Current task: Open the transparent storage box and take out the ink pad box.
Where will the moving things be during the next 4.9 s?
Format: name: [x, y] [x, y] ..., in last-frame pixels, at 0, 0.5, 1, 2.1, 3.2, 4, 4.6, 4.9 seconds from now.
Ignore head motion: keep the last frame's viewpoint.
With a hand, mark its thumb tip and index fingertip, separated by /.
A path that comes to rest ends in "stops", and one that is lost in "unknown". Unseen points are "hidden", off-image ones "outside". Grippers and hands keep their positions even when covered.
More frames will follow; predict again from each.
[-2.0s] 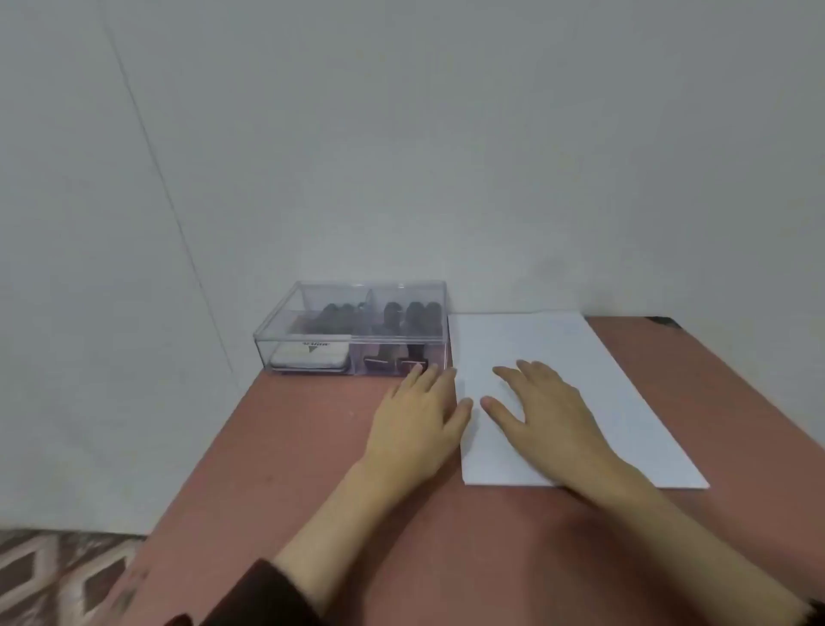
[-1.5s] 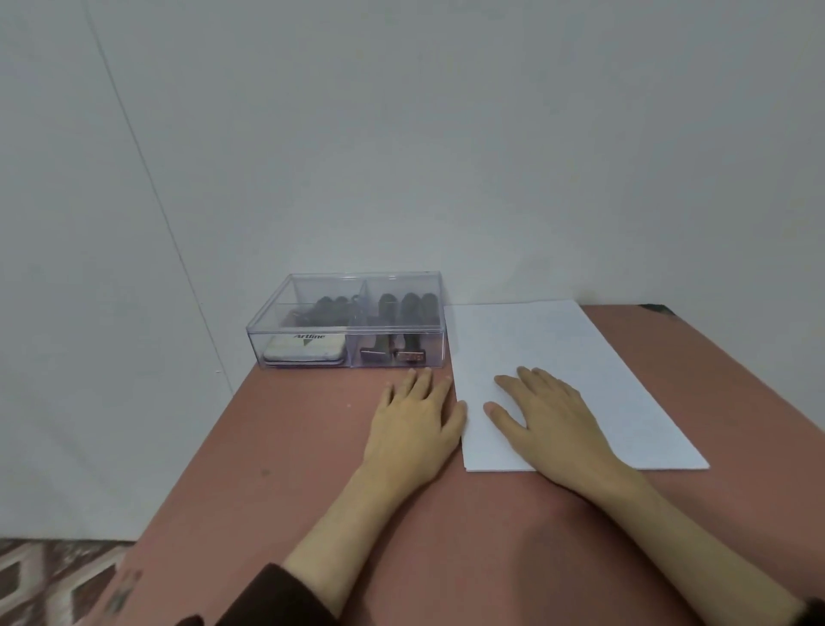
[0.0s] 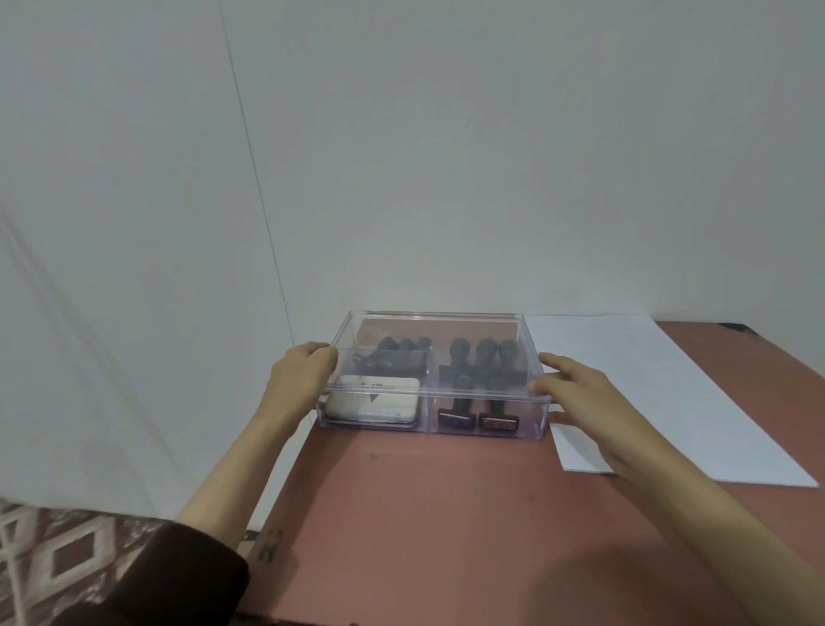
clear plastic storage box: [434, 385] [430, 379] [430, 379] [430, 379] [430, 379] [572, 298] [537, 298] [480, 311]
clear plastic lid: [434, 352] [424, 352] [424, 352] [424, 352] [431, 279] [417, 340] [408, 380] [428, 385]
white paper: [651, 391] [651, 391] [630, 392] [671, 446] stops
Artline ink pad box: [373, 399] [373, 398] [373, 398] [373, 398] [373, 398] [503, 296] [466, 298] [416, 318]
black stamp with blue cap: [459, 409] [459, 408] [458, 407] [458, 407] [458, 407] [593, 323] [557, 323] [505, 338]
black stamp with blue cap: [498, 412] [497, 410] [496, 409] [496, 409] [496, 409] [636, 334] [599, 333] [544, 345]
left hand: [331, 364]/[333, 371] [539, 332]/[541, 287] [611, 393]/[579, 373] [539, 335]/[526, 326] [323, 293]/[339, 287] unknown
right hand: [531, 388]/[523, 353] [618, 368]/[604, 350] [649, 383]/[641, 359] [631, 359]/[620, 347] [557, 292]/[568, 260] [696, 315]/[692, 327] [649, 310]/[646, 324] [589, 317]/[586, 330]

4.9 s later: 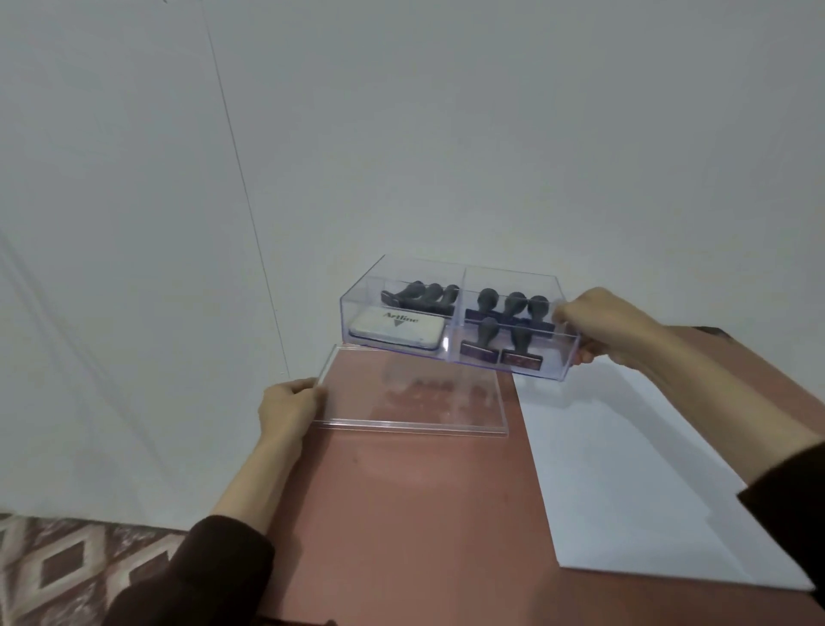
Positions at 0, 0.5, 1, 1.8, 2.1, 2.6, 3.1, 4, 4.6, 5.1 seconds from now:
clear plastic storage box: [459, 318] [412, 350] [417, 368] stops
clear plastic lid: [410, 390] [418, 408] [418, 408] [418, 408] [418, 408] hidden hidden hidden hidden hidden
Artline ink pad box: [397, 325] [353, 361] [359, 387] [365, 388] [364, 389] [363, 388] [364, 389] [362, 389] [361, 379] [393, 416]
black stamp with blue cap: [483, 343] [435, 375] [439, 392] [445, 391] [444, 391] stops
black stamp with blue cap: [521, 350] [472, 380] [475, 394] stops
left hand: [325, 390]/[325, 380] [281, 365]/[305, 365] [320, 352]/[339, 365] [325, 378]/[343, 360] [329, 382]/[350, 360] [325, 376]/[319, 347] [320, 374]/[321, 342] [315, 362]/[324, 337] [319, 362]/[345, 339] [322, 344]/[333, 331]
right hand: [564, 322]/[561, 336] [510, 354]/[506, 364] [508, 360]/[507, 375] [506, 361]/[506, 376] [504, 354]/[505, 372] [377, 356]/[385, 360] [365, 398]/[381, 367] [373, 358]/[384, 371] [370, 353]/[368, 336] [404, 390]/[386, 386]

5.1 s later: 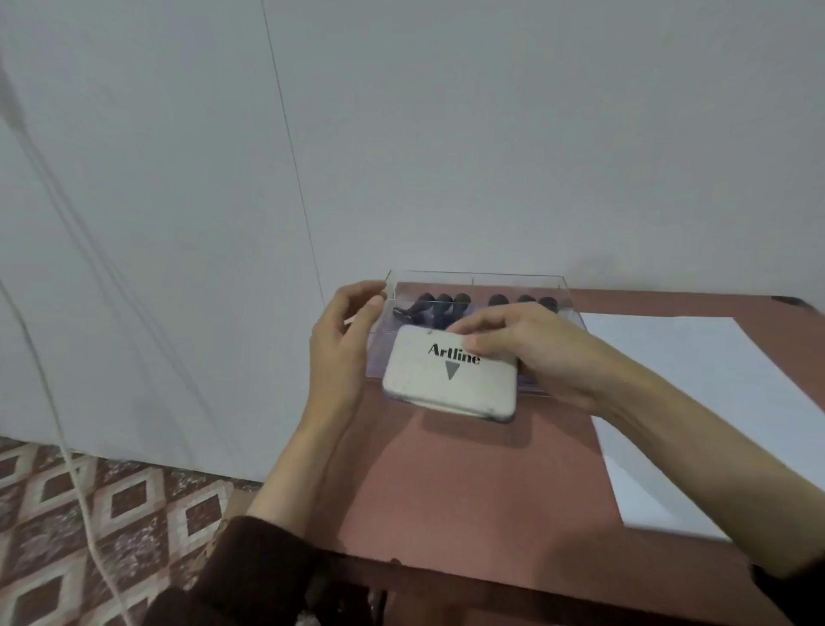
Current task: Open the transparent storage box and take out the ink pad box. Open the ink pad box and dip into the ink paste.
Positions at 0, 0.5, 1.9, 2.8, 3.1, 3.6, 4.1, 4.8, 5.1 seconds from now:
Artline ink pad box: [451, 372] [482, 467] [484, 432] stops
black stamp with blue cap: [499, 354] [499, 354] [499, 354] [495, 346] [503, 313] [497, 377] [485, 437] stops
left hand: [380, 297]/[390, 285] [479, 511]/[491, 434] [428, 356]/[434, 365] [396, 317]/[382, 300] stops
right hand: [463, 346]/[444, 342] [480, 429]/[465, 418] [546, 388]/[536, 385] [479, 334]/[507, 320] [496, 294]/[516, 296] [477, 351]/[487, 350] [458, 425]/[478, 427] [460, 431]/[466, 426] [461, 433]/[468, 428]

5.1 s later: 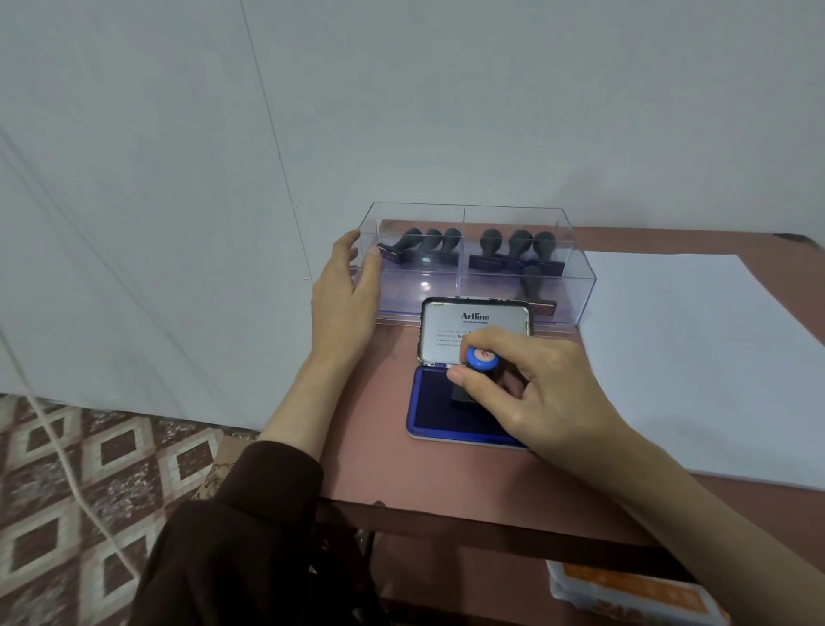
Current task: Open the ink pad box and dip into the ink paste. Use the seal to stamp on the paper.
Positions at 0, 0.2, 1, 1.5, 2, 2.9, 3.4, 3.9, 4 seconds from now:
black stamp with blue cap: [477, 377] [477, 377] [677, 207] [602, 228] [594, 237] [593, 238] [612, 207] [640, 181] [631, 175]
left hand: [373, 247]/[363, 225] [374, 248]/[365, 227] [700, 355]/[710, 319] [679, 423]/[650, 370] [681, 424]/[657, 368] [680, 421]/[653, 367] [681, 421]/[653, 364] [679, 422]/[654, 364] [699, 391]/[678, 348]
right hand: [451, 370]/[458, 365] [451, 371]/[458, 368] [684, 180]/[686, 186] [590, 209]/[593, 219] [577, 224]/[582, 234] [574, 230]/[580, 234] [599, 194]/[602, 201] [631, 160]/[632, 164] [624, 150]/[631, 150]

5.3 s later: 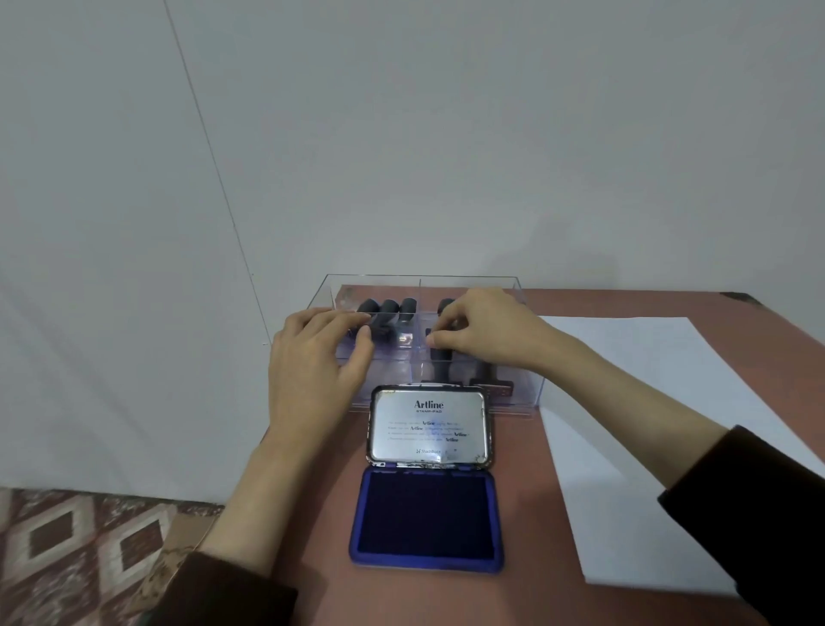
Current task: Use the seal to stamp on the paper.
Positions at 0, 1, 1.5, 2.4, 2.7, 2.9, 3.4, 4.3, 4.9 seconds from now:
black stamp with blue cap: [489, 379] [495, 327] [426, 435] [423, 478] [423, 479] [423, 478] [423, 477] [597, 283] [549, 316]
left hand: [363, 326]/[369, 322] [362, 327]/[368, 329] [361, 329]/[364, 328] [358, 327]/[365, 327] [357, 327]/[365, 327] [357, 327]/[365, 327] [358, 327]/[365, 331] [657, 485]/[656, 407] [641, 508]/[633, 422]
right hand: [422, 335]/[431, 343] [473, 324]/[479, 310] [387, 427]/[420, 433] [391, 474]/[409, 478] [392, 472]/[409, 477] [392, 469]/[411, 476] [391, 473]/[413, 477] [609, 257]/[609, 263] [534, 300]/[549, 305]

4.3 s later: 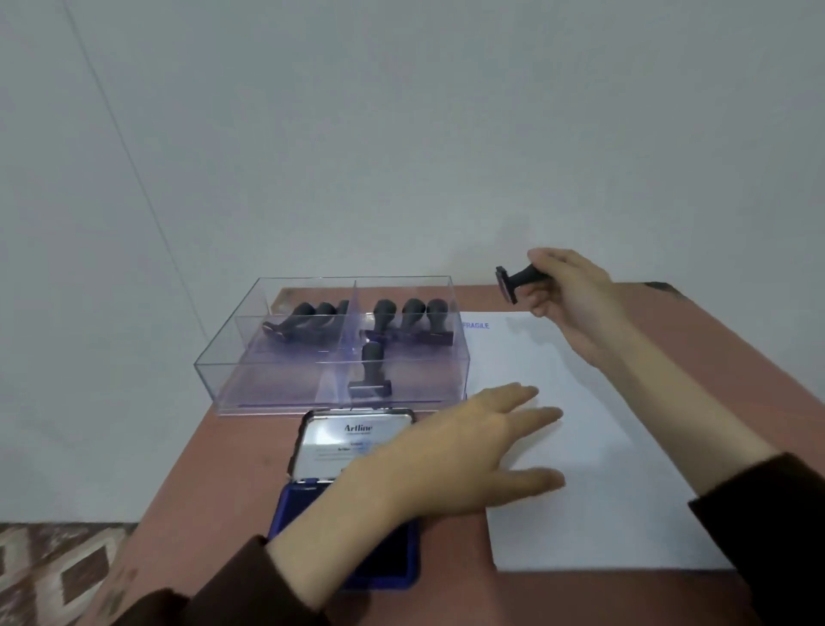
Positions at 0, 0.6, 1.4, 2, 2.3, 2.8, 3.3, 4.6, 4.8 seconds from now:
black stamp with blue cap: [521, 279] [482, 312] [479, 317] [479, 318] [479, 318] [484, 302] [511, 277] [330, 521] [330, 519]
left hand: [563, 470]/[567, 395] [552, 493]/[551, 411] [551, 493]/[551, 409] [550, 491]/[550, 410] [552, 491]/[551, 409] [553, 496]/[546, 417] [534, 439]/[529, 401] [285, 370]/[291, 346] [284, 373]/[292, 346]
right hand: [528, 254]/[528, 259] [465, 297]/[481, 302] [463, 304]/[479, 312] [463, 305]/[474, 314] [463, 305]/[474, 313] [471, 286]/[481, 294] [505, 247]/[514, 257] [305, 506]/[319, 478] [307, 501]/[319, 478]

